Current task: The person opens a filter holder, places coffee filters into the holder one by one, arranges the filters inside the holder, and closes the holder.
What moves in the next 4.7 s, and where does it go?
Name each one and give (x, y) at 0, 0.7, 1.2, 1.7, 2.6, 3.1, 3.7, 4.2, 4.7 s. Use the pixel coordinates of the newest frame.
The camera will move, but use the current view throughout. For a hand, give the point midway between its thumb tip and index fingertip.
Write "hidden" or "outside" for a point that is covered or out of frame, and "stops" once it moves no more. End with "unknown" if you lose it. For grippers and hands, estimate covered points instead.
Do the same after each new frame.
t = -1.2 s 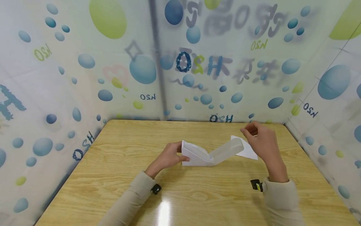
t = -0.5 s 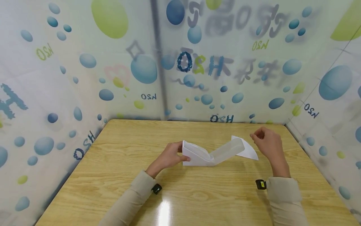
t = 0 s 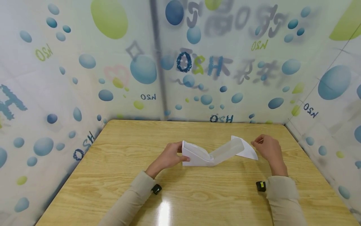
white paper coffee filter: (247, 149) (246, 149) (246, 149) (246, 149) (245, 149) (246, 143) (245, 136) (246, 129) (245, 124)
right hand: (251, 143) (252, 152) (252, 154) (252, 155) (253, 154) (254, 149) (255, 143) (256, 138) (256, 133)

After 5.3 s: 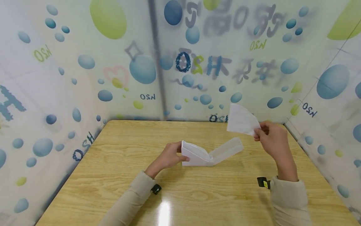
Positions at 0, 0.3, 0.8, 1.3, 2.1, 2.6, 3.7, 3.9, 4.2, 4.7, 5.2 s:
white paper coffee filter: (241, 121) (238, 120) (231, 122) (223, 124) (211, 130) (199, 136) (194, 142) stops
right hand: (253, 128) (249, 129) (243, 130) (236, 132) (224, 137) (213, 142) (207, 146) (207, 146) stops

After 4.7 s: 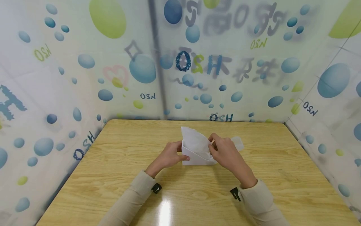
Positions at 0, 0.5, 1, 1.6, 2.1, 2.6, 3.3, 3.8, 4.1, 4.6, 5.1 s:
right hand: (205, 145) (204, 146) (205, 147) (205, 147) (205, 149) (205, 150) stops

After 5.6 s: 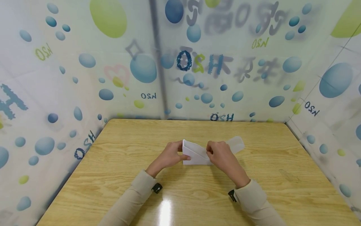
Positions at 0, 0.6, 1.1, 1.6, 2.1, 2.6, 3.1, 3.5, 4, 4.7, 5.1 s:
translucent hinged filter holder lid: (236, 144) (236, 144) (236, 144) (236, 144) (236, 144) (236, 144) (236, 144) (236, 144) (228, 150) stops
right hand: (204, 152) (204, 153) (204, 154) (205, 153) (208, 149) (220, 139) (232, 133) (235, 134) (234, 142) stops

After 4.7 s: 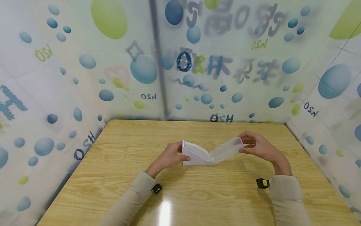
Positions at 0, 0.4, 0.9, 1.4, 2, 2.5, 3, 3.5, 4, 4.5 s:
translucent hinged filter holder lid: (227, 150) (227, 149) (226, 149) (224, 149) (222, 148) (219, 148) (217, 147) (216, 147) (212, 147) (209, 147)
right hand: (234, 145) (234, 144) (233, 143) (230, 142) (224, 140) (223, 139) (221, 141) (218, 141) (214, 142) (209, 145)

